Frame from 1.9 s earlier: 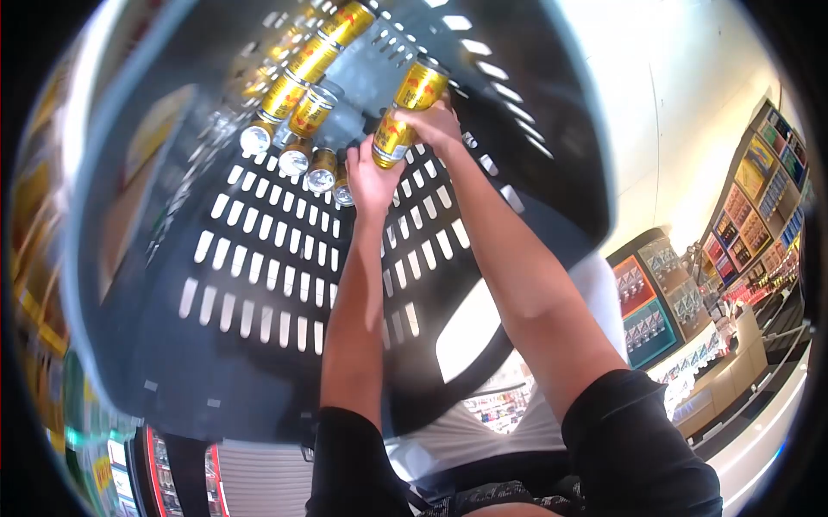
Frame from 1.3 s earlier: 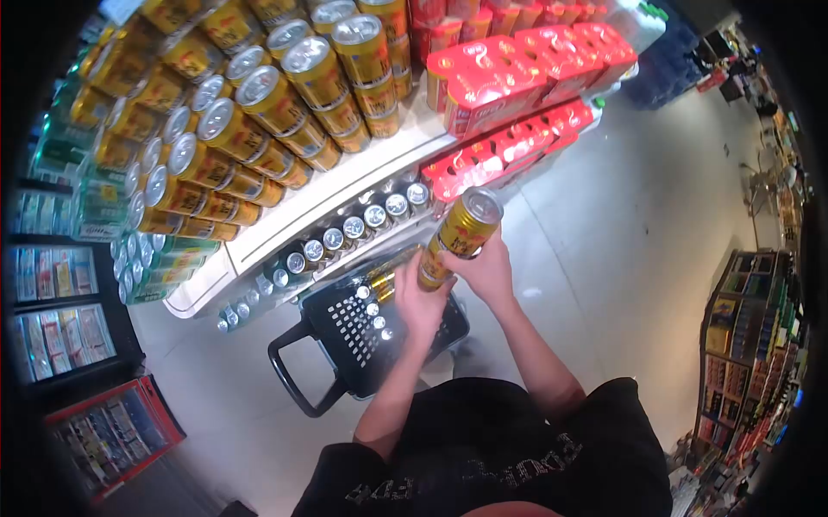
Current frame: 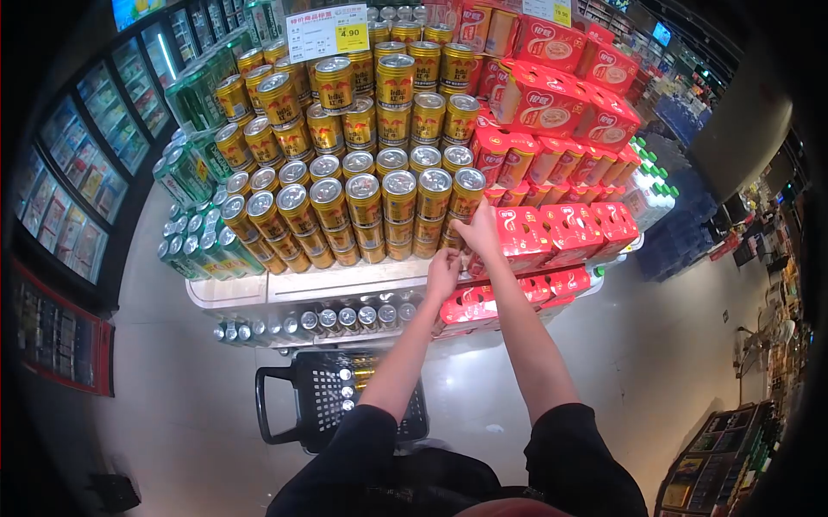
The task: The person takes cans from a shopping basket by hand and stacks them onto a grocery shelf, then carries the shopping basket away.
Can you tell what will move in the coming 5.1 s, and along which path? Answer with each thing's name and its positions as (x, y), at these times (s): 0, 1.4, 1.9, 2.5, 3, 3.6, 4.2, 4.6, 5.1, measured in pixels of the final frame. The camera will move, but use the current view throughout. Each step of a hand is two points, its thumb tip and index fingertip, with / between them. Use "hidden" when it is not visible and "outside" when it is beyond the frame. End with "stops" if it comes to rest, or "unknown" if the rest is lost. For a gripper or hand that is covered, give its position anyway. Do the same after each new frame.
black shopping basket: (356, 394) (297, 406) (304, 407) (280, 387) stops
gold drink can: (348, 392) (348, 392) (348, 392) (348, 392) (348, 392) (332, 395) (303, 282) (298, 265) (288, 270)
left hand: (454, 259)/(451, 252) (250, 406)/(248, 416) (242, 403)/(247, 409) (267, 447)/(277, 452) (328, 485)/(322, 485) (328, 486)/(323, 488) (327, 468)/(323, 471) (337, 468)/(327, 469) (342, 467)/(332, 472)
right hand: (452, 223)/(482, 194) (392, 489)/(395, 487) (396, 477)/(398, 477) (381, 466)/(387, 461) (334, 405)/(344, 400) (320, 395)/(322, 384) (261, 308)/(257, 276) (267, 289)/(271, 261) (267, 289)/(261, 271)

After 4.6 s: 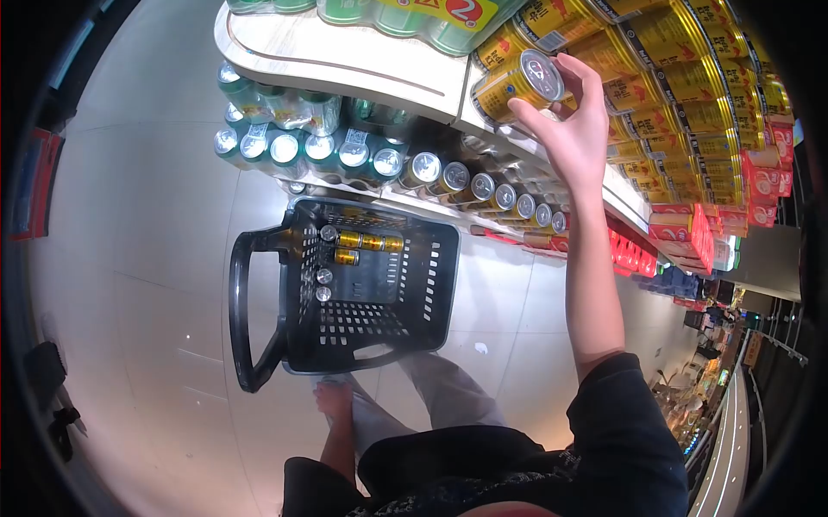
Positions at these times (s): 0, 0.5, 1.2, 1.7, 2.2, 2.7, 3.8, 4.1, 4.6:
gold drink can: (347, 257) (347, 257) (347, 257) (347, 257) (359, 276) (418, 311) (565, 303) (631, 267) (580, 124)
gold drink can: (393, 244) (393, 244) (393, 244) (393, 244) (393, 244) (393, 244) (384, 282) (358, 389) (357, 476)
left hand: (346, 382)/(328, 380) (353, 382)/(334, 384) (343, 380)/(320, 383) (314, 400)/(301, 403) (311, 404)/(300, 405) (382, 273)/(376, 273) (413, 309)/(386, 285) (395, 416)/(354, 391) (400, 497)/(350, 480)
right hand: (514, 100)/(558, 60) (532, 103)/(554, 63) (463, 199)/(476, 183) (351, 259)/(357, 266) (363, 273)/(366, 274) (424, 318)/(412, 305) (563, 325)/(564, 289) (643, 268)/(638, 230) (568, 136)/(598, 107)

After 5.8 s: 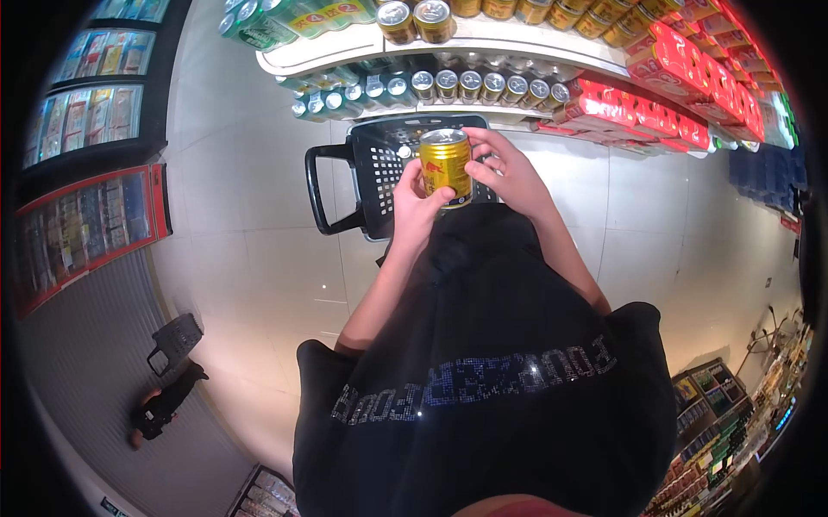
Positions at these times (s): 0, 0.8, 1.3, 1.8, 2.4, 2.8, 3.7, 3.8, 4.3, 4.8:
gold drink can: (445, 165) (478, 22) (472, 17) hidden hidden hidden hidden hidden (471, 18) (471, 18)
gold drink can: (428, 182) (428, 182) (428, 182) (428, 182) (428, 182) (434, 180) (506, 175) (516, 171) (535, 31) (507, 20)
gold drink can: (424, 153) (424, 153) (424, 153) (424, 153) (424, 153) (424, 153) (434, 158) (436, 168) (417, 227) (405, 265)
left hand: (459, 187)/(434, 160) (407, 202)/(366, 191) (379, 223)/(355, 216) (382, 262)/(379, 261) (400, 279)/(389, 271) (420, 239)/(433, 236) (440, 169)/(431, 161) (443, 174)/(434, 167) (432, 236)/(413, 216) (420, 267)/(397, 256)
right hand: (464, 170)/(461, 132) (466, 40)/(490, 9) (459, 34)/(491, 4) (462, 161)/(475, 154) (428, 193)/(437, 185) (432, 186)/(444, 177) (513, 177)/(514, 170) (526, 172)/(520, 163) (535, 45)/(551, 20) (507, 33)/(522, 5)

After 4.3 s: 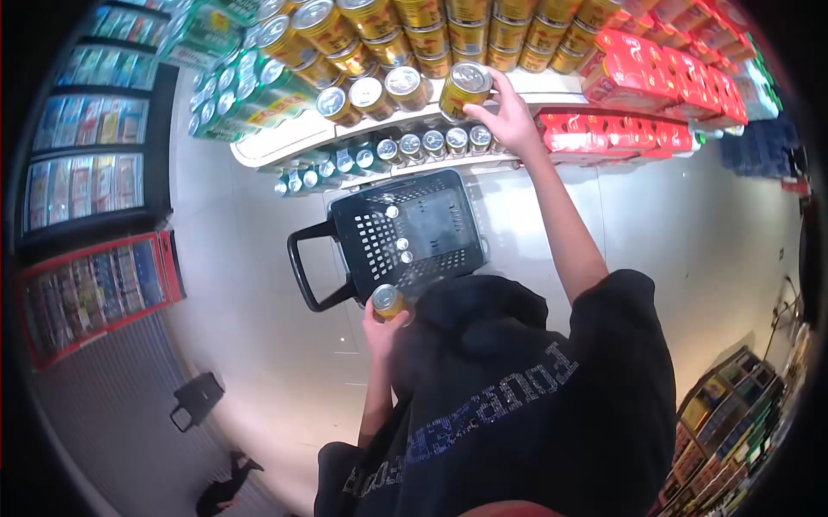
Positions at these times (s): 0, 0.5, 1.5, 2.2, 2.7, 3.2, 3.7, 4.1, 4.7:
gold drink can: (464, 92) (441, 82) stops
gold drink can: (389, 304) (381, 340) (368, 314) (462, 216) (494, 83) (479, 76) hidden hidden hidden
left hand: (405, 311)/(385, 294) (396, 341)/(374, 332) (380, 319)/(361, 303) (471, 242)/(445, 196) (411, 300)/(393, 277) (383, 333)/(376, 326) (397, 283)/(394, 278) (414, 260)/(407, 261) (418, 256)/(406, 253)
right hand: (464, 110)/(479, 73) (443, 97)/(452, 60) (372, 133)/(374, 123) (458, 227)/(465, 194) (477, 99)/(510, 71) (464, 94)/(498, 62) (450, 265)/(458, 255) (433, 253)/(431, 242) (410, 244)/(402, 234)

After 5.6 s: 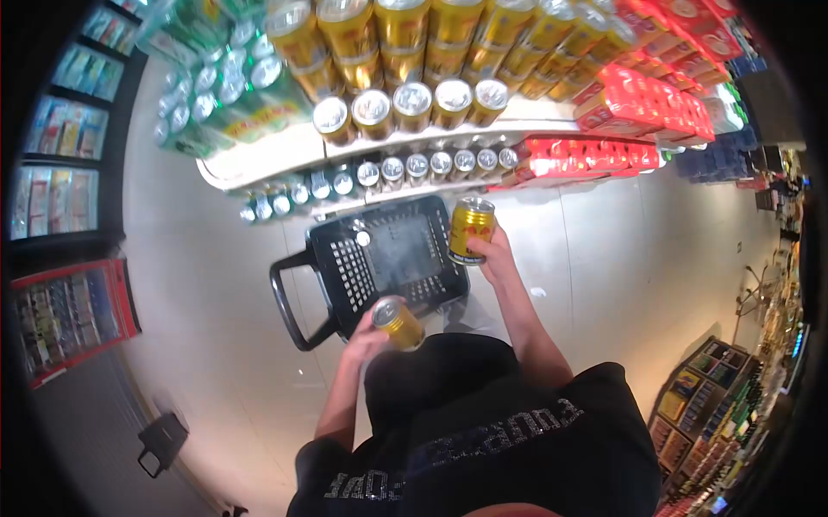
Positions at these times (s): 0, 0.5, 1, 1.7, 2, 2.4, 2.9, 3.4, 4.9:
gold drink can: (471, 230) (538, 105) (522, 100) stops
gold drink can: (399, 323) (417, 359) (444, 348) (531, 234) (554, 220) (562, 111) (550, 104) stops
gold drink can: (364, 239) (364, 239) (364, 239) (364, 239) (364, 239) (364, 239) (364, 239) (364, 239) (453, 265)
left hand: (388, 336)/(398, 298) (397, 369)/(408, 332) (422, 360)/(432, 327) (525, 221)/(514, 210) (553, 236)/(527, 204) (449, 277)/(437, 262) (386, 337)/(384, 332) (375, 352)/(371, 353) (417, 301)/(423, 283)
right hand: (465, 237)/(467, 205) (527, 121)/(549, 92) (515, 120)/(538, 85) (544, 244)/(538, 221) (541, 250)/(548, 206) (547, 130)/(568, 106) (536, 122)/(560, 93) (445, 258)/(451, 245) (457, 265)/(460, 239)

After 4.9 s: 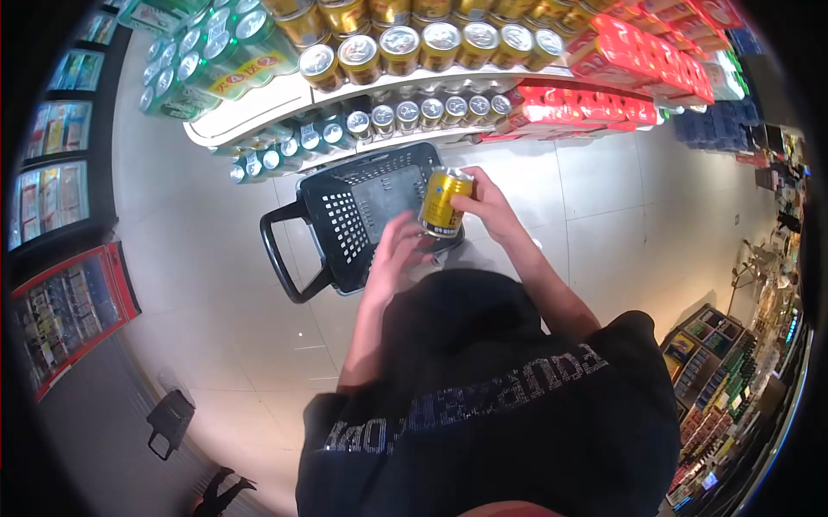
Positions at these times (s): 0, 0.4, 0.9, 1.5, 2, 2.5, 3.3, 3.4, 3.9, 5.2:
black shopping basket: (371, 216) (371, 216) (371, 216) (371, 216) (371, 216) (371, 216) (371, 216) (371, 216) (371, 216) (351, 221)
gold drink can: (445, 202) (530, 145) (581, 66) (569, 53) (571, 54) (571, 54) hidden hidden hidden hidden
left hand: (409, 239)/(415, 221) (507, 201)/(486, 156) (401, 288)/(386, 271) (404, 300)/(394, 289) (344, 342)/(345, 344) (342, 402)/(344, 406) (359, 400)/(359, 401) (360, 404)/(360, 405) (333, 397)/(336, 397) (160, 287)/(165, 288)
right hand: (450, 201)/(452, 176) (525, 154)/(546, 123) (569, 72)/(601, 64) (558, 64)/(575, 73) (485, 267)/(488, 263) (479, 410)/(480, 407) (465, 418)/(458, 409) (468, 423)/(460, 411) (438, 383)/(436, 363) (239, 263)/(249, 270)

